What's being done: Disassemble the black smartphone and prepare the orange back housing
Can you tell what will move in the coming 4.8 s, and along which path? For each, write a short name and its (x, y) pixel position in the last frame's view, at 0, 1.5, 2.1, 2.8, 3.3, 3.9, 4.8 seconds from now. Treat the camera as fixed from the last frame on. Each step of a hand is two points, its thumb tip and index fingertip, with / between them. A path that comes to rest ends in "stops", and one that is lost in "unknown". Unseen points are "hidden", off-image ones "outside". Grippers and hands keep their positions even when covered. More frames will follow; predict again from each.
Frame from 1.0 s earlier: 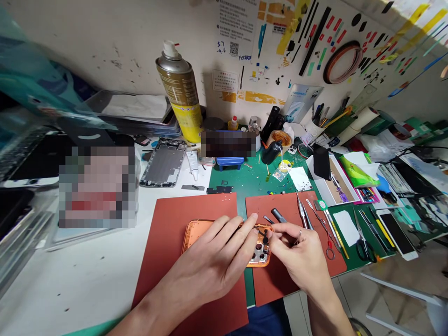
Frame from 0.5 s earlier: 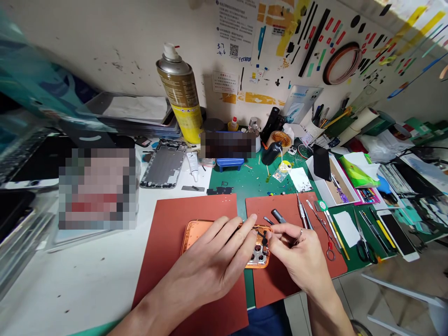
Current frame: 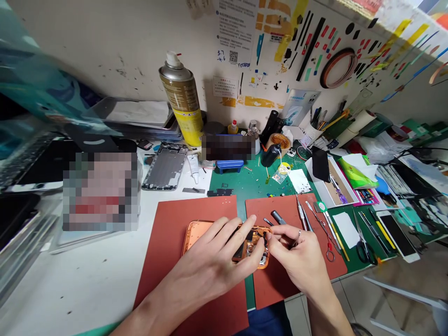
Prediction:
orange phone back housing: (225, 245) (212, 250) (216, 262) (217, 260) (217, 258) stops
silver metal tweezers: (291, 244) (331, 235) (308, 233) (302, 238) (302, 239) (301, 241) (294, 239)
left hand: (241, 244)/(259, 242) (194, 215)/(238, 217) (185, 219)/(242, 221) (192, 219)/(247, 229) (193, 220)/(247, 230) (194, 216)/(245, 225) (199, 220)/(244, 236)
right hand: (266, 236)/(262, 241) (310, 235)/(300, 220) (280, 223)/(281, 216) (274, 227)/(274, 219) (270, 229)/(274, 219) (267, 228)/(270, 220) (258, 225)/(267, 215)

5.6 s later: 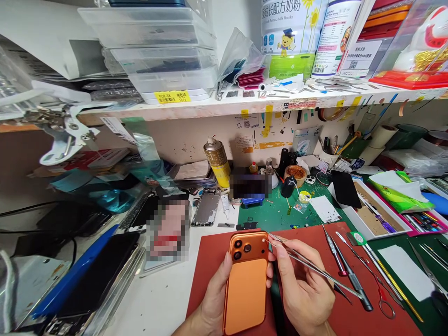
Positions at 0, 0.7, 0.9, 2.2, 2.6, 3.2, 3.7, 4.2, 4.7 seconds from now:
silver metal tweezers: (312, 267) (313, 254) (313, 254) hidden (328, 265) (317, 266) (316, 267) (315, 269) (315, 272)
right hand: (277, 254)/(279, 244) (281, 246)/(281, 242) (280, 247)/(281, 242) unknown

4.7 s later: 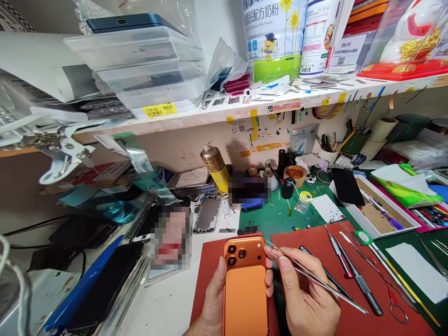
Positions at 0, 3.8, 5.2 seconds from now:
orange phone back housing: (246, 291) (246, 284) outside
silver metal tweezers: (314, 276) (315, 284) (303, 278)
left hand: (225, 253)/(266, 262) (224, 261)/(258, 261) (226, 294)/(281, 307)
right hand: (283, 261)/(281, 253) (280, 262)/(281, 253) (274, 280)/(266, 264)

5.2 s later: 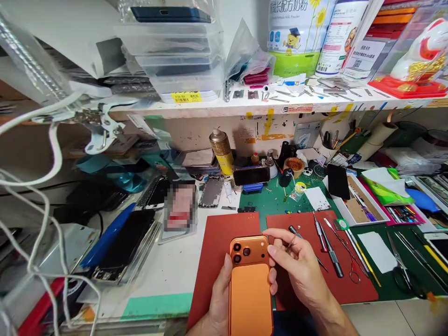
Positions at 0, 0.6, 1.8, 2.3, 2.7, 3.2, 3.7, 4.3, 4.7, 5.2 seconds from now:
orange phone back housing: (250, 288) (256, 313) (262, 315) (254, 311) (254, 309) (255, 309) (258, 310) (262, 311) stops
silver metal tweezers: (290, 245) (303, 262) (301, 279) (376, 287) (399, 323) (358, 316) (330, 301) (310, 275) (312, 275) (314, 276)
left hand: (230, 251)/(270, 263) (235, 265)/(277, 279) (241, 271)/(283, 287) (233, 266)/(274, 280) (231, 267)/(273, 281) (231, 270)/(277, 284) (235, 269)/(280, 283) (240, 274)/(281, 288) (240, 274)/(281, 290) (240, 271)/(282, 287)
right hand: (269, 244)/(262, 234) (270, 259)/(268, 255) (265, 275)/(270, 258) (335, 261)/(336, 244) (357, 290)/(353, 281) (322, 294)/(317, 296) (295, 283)/(290, 269) (276, 264)/(274, 268) (276, 264)/(273, 267) (276, 268)/(272, 264)

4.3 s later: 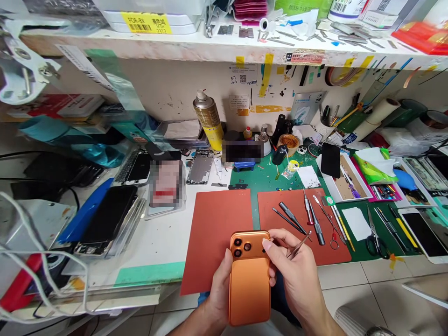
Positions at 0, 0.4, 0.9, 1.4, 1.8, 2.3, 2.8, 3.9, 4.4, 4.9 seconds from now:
silver metal tweezers: (297, 246) (299, 246) (301, 247) (300, 245) (300, 244) (301, 241) (318, 246) hidden (316, 271) (316, 268)
left hand: (229, 247)/(269, 257) (229, 247)/(268, 259) (230, 244)/(270, 256) (231, 243)/(269, 259) (230, 244)/(270, 258) (231, 238)/(269, 250) (229, 238)/(269, 251) (233, 242)/(274, 256) (234, 243)/(272, 255) (235, 246)/(269, 254)
right hand: (265, 238)/(263, 241) (265, 238)/(262, 240) (265, 242)/(261, 237) (265, 237)/(263, 237) (265, 239)/(262, 237) (265, 237)/(258, 233) (318, 228)/(298, 235) unknown

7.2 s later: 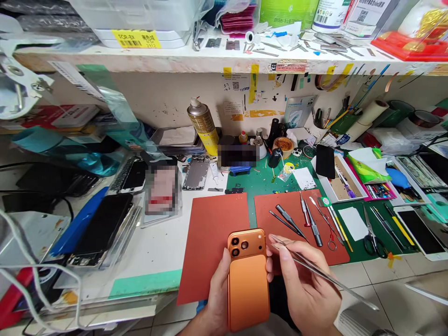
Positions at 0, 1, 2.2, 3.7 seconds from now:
silver metal tweezers: (321, 272) (308, 253) (298, 250) (301, 256)
right hand: (282, 253)/(281, 247) (282, 245)/(279, 246) (266, 240)/(264, 237) (268, 242)/(266, 239)

